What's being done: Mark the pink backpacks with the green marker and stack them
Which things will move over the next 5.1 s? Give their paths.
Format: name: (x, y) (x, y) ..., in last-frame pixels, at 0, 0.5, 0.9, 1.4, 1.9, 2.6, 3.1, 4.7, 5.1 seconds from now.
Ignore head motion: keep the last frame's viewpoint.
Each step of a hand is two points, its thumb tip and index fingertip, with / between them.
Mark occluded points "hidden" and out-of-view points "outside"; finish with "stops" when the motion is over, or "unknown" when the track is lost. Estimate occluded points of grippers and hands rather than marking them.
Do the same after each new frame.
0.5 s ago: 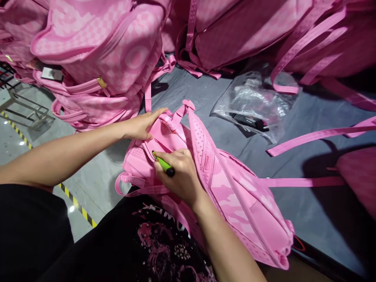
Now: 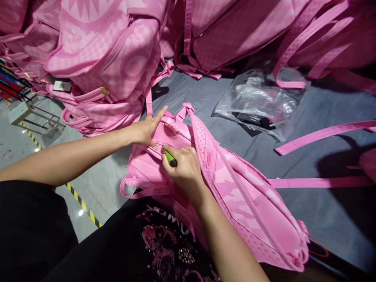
pink camouflage backpack: (214, 186) (214, 186) (210, 185) (204, 180) (204, 181) (200, 179) (199, 180) (199, 181) (175, 197)
green marker with black end: (170, 157) (171, 156) (165, 153) (161, 151) (161, 150) (160, 151) (158, 150) (279, 127) (198, 181)
black rectangular tag: hidden hidden hidden hidden hidden hidden hidden (262, 118) (185, 134)
left hand: (155, 147)/(166, 107) (151, 140)/(166, 110) (150, 140)/(167, 111) (149, 141)/(166, 112) (149, 141)/(166, 111) (149, 141)/(166, 112) (150, 140)/(165, 112) (157, 139)/(165, 111) (173, 140)/(173, 140)
right hand: (164, 155)/(162, 152) (165, 154)/(162, 148) (158, 152)/(154, 144) (155, 152)/(152, 144) (154, 152)/(150, 144) (155, 152)/(151, 143) (150, 151)/(147, 145) (274, 127)/(265, 119) (198, 162)/(176, 145)

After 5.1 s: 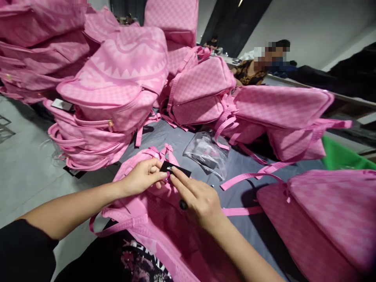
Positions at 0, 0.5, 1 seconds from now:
pink camouflage backpack: (167, 218) (155, 220) (163, 215)
green marker with black end: (183, 204) (171, 171) hidden
black rectangular tag: (175, 170) (156, 167) hidden
left hand: (167, 173)/(164, 172) (133, 175)/(129, 159) (135, 182)/(131, 166)
right hand: (183, 191)/(170, 177) (167, 174)/(159, 170) unknown

